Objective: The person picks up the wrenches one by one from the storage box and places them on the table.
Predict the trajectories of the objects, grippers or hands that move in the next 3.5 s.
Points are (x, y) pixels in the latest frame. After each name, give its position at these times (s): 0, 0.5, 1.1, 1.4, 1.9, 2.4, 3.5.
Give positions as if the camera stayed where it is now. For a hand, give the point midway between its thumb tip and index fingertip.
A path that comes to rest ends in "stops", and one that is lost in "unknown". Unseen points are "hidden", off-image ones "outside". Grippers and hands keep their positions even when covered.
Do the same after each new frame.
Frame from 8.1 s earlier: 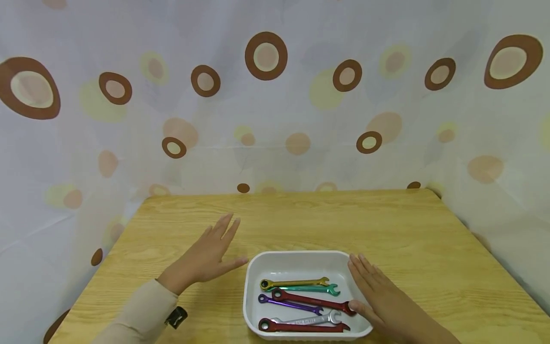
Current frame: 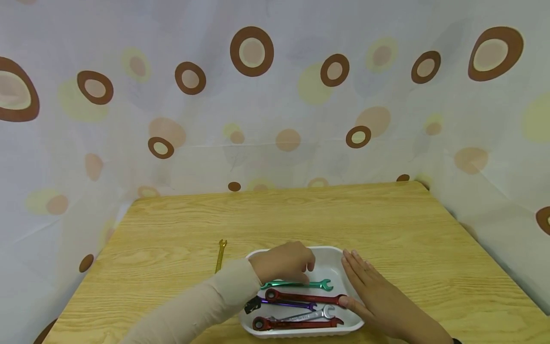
teal combination wrench: (297, 284) (307, 284) (306, 284) (306, 285) (305, 286) (298, 277) (229, 238)
left hand: (314, 274) (310, 277) (306, 280) (308, 282) (308, 282) (310, 275) (243, 226)

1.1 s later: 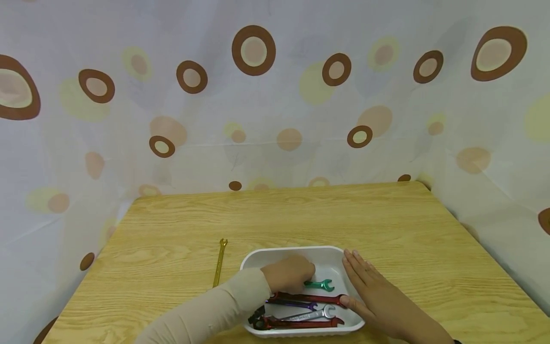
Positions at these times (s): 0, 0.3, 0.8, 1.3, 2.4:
teal combination wrench: (307, 284) (307, 285) (306, 286) (299, 277) (230, 238)
left hand: (307, 280) (308, 281) (309, 282) (311, 274) (243, 225)

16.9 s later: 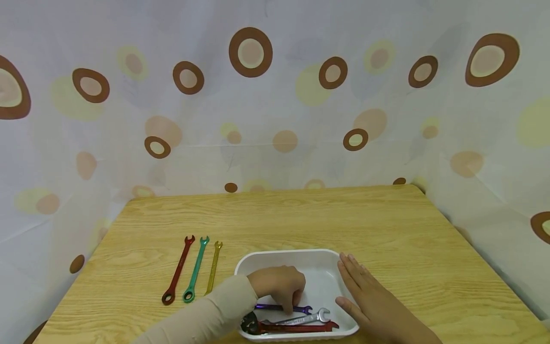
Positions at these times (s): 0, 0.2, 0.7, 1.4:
purple combination wrench: (280, 308) (282, 306) (285, 305) (292, 284)
left hand: (294, 302) (297, 303) (305, 301) (311, 275)

